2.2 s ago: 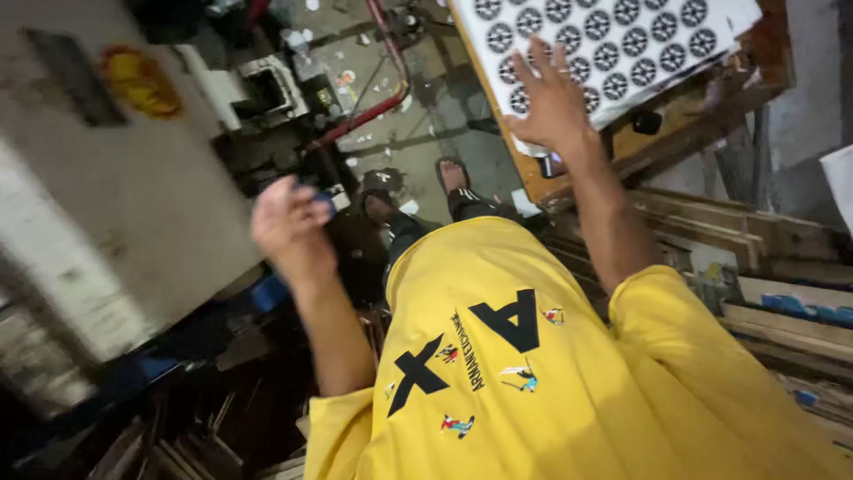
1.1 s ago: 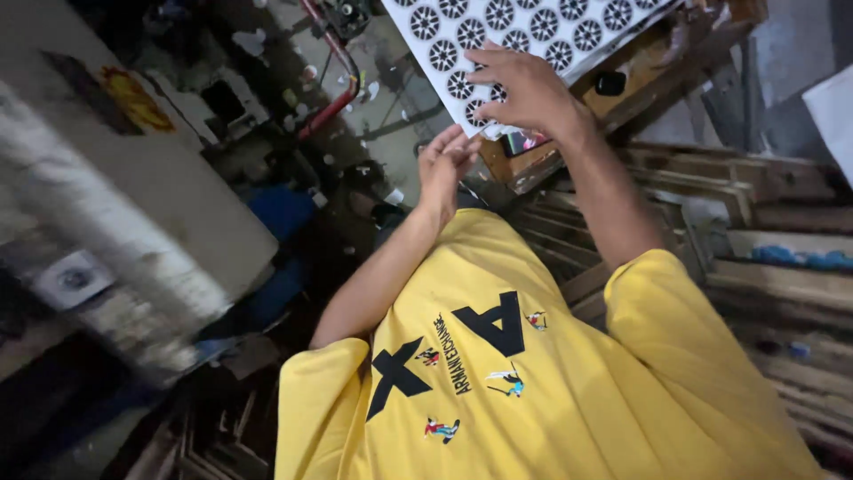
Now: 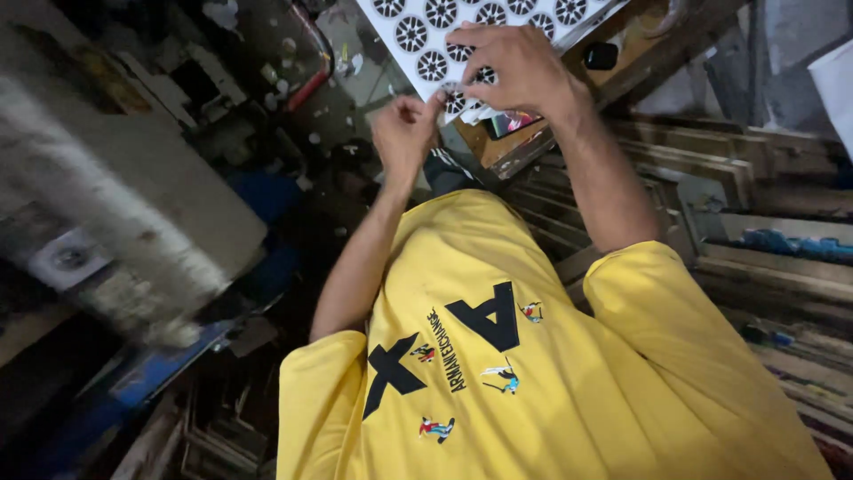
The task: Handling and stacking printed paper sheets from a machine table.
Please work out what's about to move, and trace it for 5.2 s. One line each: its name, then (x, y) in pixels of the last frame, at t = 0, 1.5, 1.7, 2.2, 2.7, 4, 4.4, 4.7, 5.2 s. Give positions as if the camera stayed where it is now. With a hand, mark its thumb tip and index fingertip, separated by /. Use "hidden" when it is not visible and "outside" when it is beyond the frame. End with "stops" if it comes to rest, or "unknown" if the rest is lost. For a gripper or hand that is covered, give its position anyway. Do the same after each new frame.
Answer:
wheel-printed paper sheet: (480, 20) (192, 102) (136, 62) (94, 121) hidden outside stops
wheel-printed paper sheet: hidden outside outside outside outside (135, 129) (52, 110) (31, 125) hidden
left hand: (438, 96)/(426, 117) (120, 225)/(150, 226) (118, 185)/(132, 191) (124, 247)/(120, 251) (224, 264)/(225, 251) (134, 260)/(158, 255) (92, 239)/(101, 243) (76, 280)/(77, 289) (407, 193)/(408, 188)
right hand: (472, 104)/(467, 80) (311, 55)/outside (235, 54)/outside (229, 104)/(180, 68) (435, 139)/(424, 83) (312, 110)/(291, 82) (192, 172)/(175, 150) (218, 212)/(197, 200) (462, 137)/(467, 81)

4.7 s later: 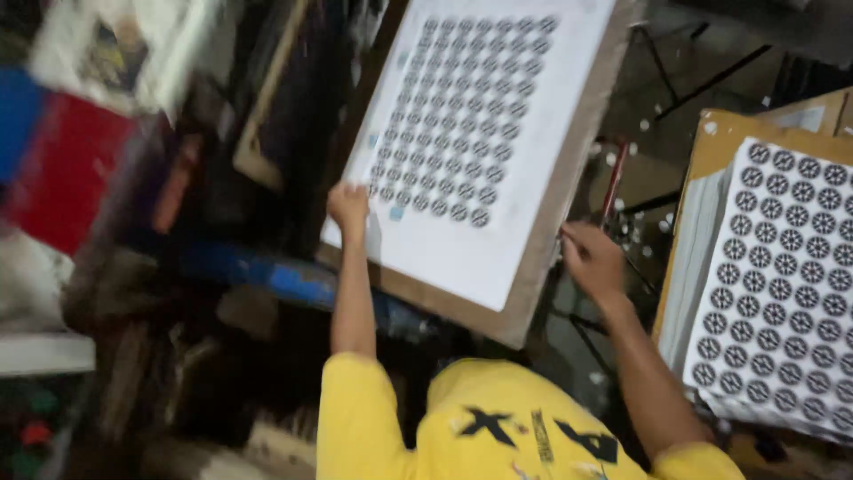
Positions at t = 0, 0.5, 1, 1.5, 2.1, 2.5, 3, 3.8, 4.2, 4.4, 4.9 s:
wheel-printed paper sheet: (460, 117) hidden hidden hidden (631, 22) (631, 22) hidden hidden hidden hidden hidden
wheel-printed paper sheet: (786, 287) (786, 287) (783, 277) (754, 237) (487, 124) (468, 125) hidden hidden (436, 169) hidden hidden
wheel-printed paper sheet: hidden hidden hidden (802, 284) (802, 284) (802, 284) (802, 284) (799, 268) (576, 175) (540, 137) (473, 132)
left hand: (361, 186)/(351, 190) (633, 336)/(632, 334) (683, 326)/(687, 334) (714, 290)/(722, 273) (397, 170)/(387, 172) (380, 188)/(384, 194) (641, 346)/(638, 333) (770, 329)/(774, 321) (509, 243)/(512, 248) (443, 206)/(438, 212) (370, 202)/(361, 206)
right hand: (568, 240)/(567, 225) (692, 338)/(722, 311) (726, 332)/(748, 312) (770, 369)/(769, 343) (533, 211)/(546, 184) (621, 252)/(617, 231) (708, 351)/(751, 316) outside (692, 269)/(683, 243) (594, 231)/(600, 209) (572, 246)/(572, 227)

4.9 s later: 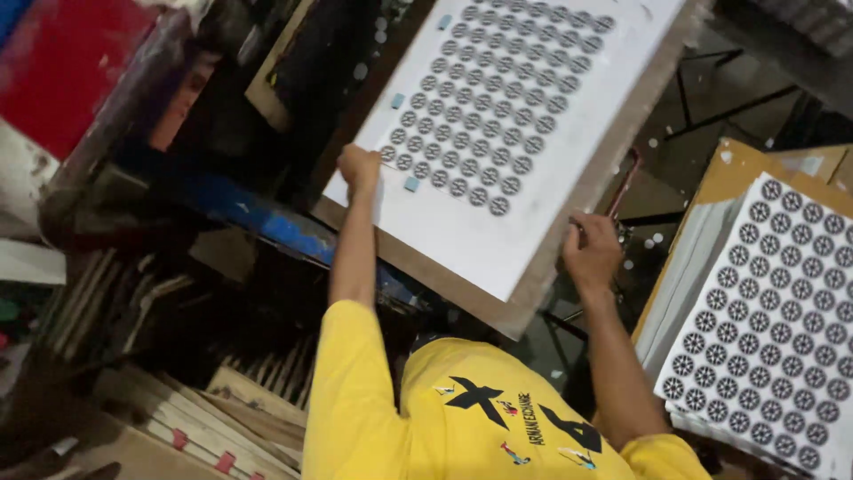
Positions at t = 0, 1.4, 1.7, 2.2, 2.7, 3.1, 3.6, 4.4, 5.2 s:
wheel-printed paper sheet: (493, 100) hidden (448, 100) (448, 100) hidden hidden hidden hidden hidden
wheel-printed paper sheet: (773, 320) (833, 310) (688, 230) (539, 110) (528, 90) (528, 90) (528, 90) (528, 90) hidden
wheel-printed paper sheet: hidden (801, 331) (801, 331) (801, 331) (801, 331) (801, 331) (781, 293) (606, 130) hidden
left hand: (373, 153)/(363, 155) (724, 322)/(721, 307) (612, 252)/(597, 249) (437, 144)/(428, 145) (461, 179)/(462, 172) (668, 346)/(666, 337) (707, 382)/(689, 362) (499, 176)/(489, 186) (483, 206)/(479, 206)
right hand: (576, 231)/(580, 211) (796, 411)/(818, 408) (686, 322)/(671, 309) (573, 204)/(574, 195) (722, 327)/(749, 318) (679, 366)/(738, 348) (705, 346)/(726, 321) (661, 237)/(670, 215) (670, 287)/(687, 270)

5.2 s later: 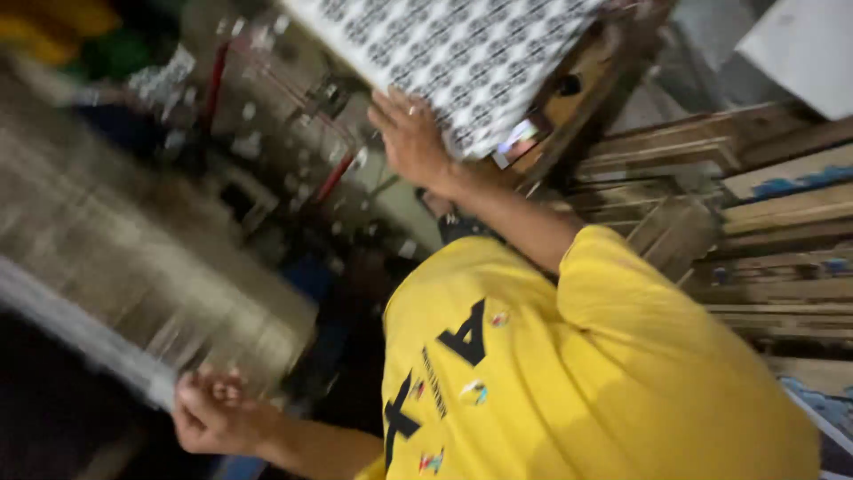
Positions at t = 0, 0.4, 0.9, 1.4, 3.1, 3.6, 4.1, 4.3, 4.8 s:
wheel-printed paper sheet: (453, 47) (453, 47) (409, 60) (319, 157) hidden hidden (197, 249) hidden hidden
wheel-printed paper sheet: hidden hidden hidden (527, 36) (464, 65) (474, 62) (369, 135) (318, 157) (178, 289)
left hand: (178, 379)/(188, 368) (393, 222)/(390, 215) (415, 155)/(422, 152) (292, 268)/(309, 267) (473, 149)/(458, 155) (468, 130)/(464, 154) (315, 232)/(328, 235) (278, 245)/(279, 255) (212, 389)/(210, 381)
right hand: (387, 133)/(371, 109) (413, 163)/(394, 133) (467, 84)/(467, 34) (446, 105)/(419, 87) (559, 143)/(553, 114) (591, 50)/(613, 18) (466, 99)/(446, 61) (397, 136)/(389, 100) (440, 235)/(422, 225)

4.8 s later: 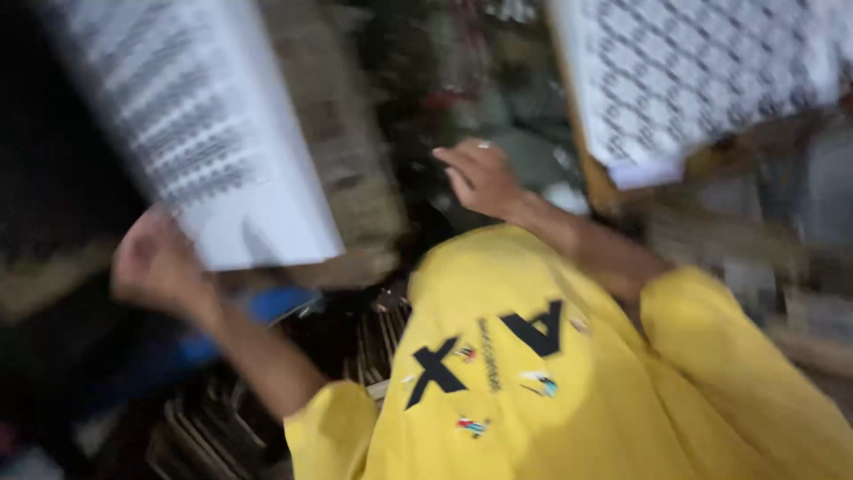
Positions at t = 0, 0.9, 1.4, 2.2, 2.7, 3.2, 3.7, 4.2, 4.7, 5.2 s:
wheel-printed paper sheet: (693, 67) (606, 29) (631, 35) (310, 80) hidden hidden hidden (256, 154) hidden hidden
wheel-printed paper sheet: hidden hidden hidden (668, 75) (668, 75) (606, 41) (646, 49) (426, 65) (297, 95) hidden
left hand: (167, 227)/(167, 218) (495, 126)/(492, 140) (550, 77)/(553, 82) (265, 155)/(270, 162) (367, 203)/(373, 210) (524, 147)/(519, 158) (553, 117)/(552, 121) (349, 171)/(362, 171) (258, 180)/(263, 190) (450, 183)/(453, 185)
right hand: (459, 172)/(445, 152) (617, 140)/(629, 116) (728, 68)/(745, 40) (427, 92)/(427, 43) (570, 193)/(564, 183) (642, 141)/(662, 116) (701, 86)/(755, 59) (535, 93)/(531, 43) (416, 121)/(404, 89) (587, 216)/(582, 205)

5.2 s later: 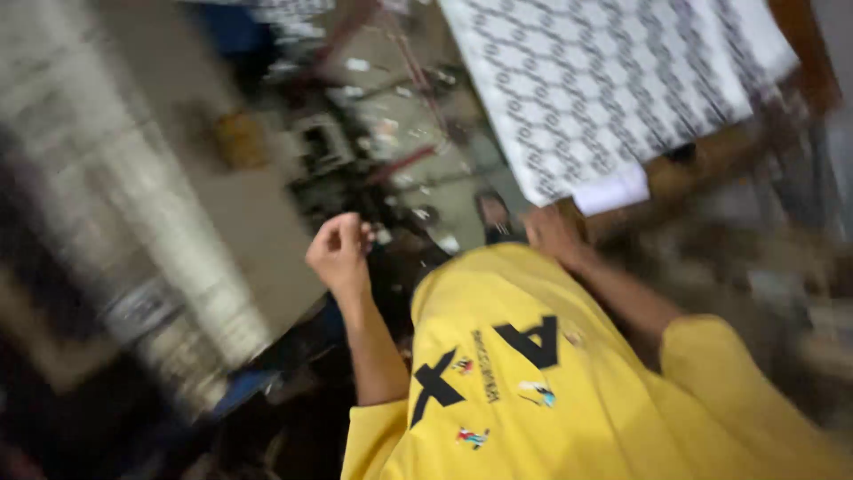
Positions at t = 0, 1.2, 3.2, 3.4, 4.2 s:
wheel-printed paper sheet: (600, 80) (440, 114) hidden hidden hidden
wheel-printed paper sheet: hidden (515, 170) (513, 109) (536, 133) (306, 171)
left hand: (345, 216)/(351, 217) (411, 176)/(414, 165) (505, 166)/(489, 141) (476, 185)/(457, 156) (288, 236)/(295, 241)
right hand: (529, 225)/(522, 215) (564, 90)/(558, 76) (546, 126)/(549, 120) unknown

